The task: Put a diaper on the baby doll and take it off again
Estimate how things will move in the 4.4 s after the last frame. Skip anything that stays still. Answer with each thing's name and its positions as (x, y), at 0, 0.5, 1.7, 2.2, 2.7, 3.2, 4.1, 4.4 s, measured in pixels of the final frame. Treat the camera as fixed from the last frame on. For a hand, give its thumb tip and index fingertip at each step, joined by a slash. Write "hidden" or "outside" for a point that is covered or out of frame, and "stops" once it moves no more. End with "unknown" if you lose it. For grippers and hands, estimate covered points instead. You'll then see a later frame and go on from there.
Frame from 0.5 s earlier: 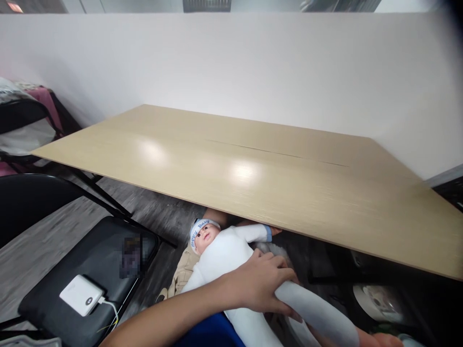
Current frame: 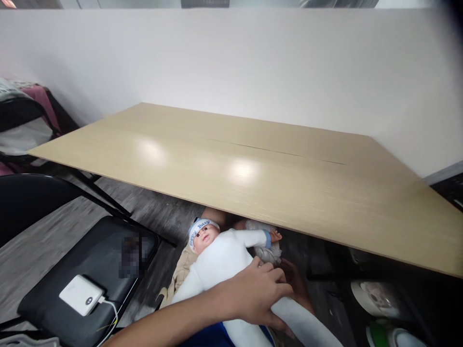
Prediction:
baby doll in white outfit: (233, 276) (233, 276) (234, 294) (266, 287) (260, 209) (260, 184) (259, 148) (261, 140)
left hand: (290, 319)/(289, 297) (287, 327)/(288, 302) (195, 294)/(187, 277) (202, 258)/(208, 228) (227, 189)/(226, 175) (225, 173)/(217, 168) (232, 143)/(225, 137) (235, 138)/(229, 132)

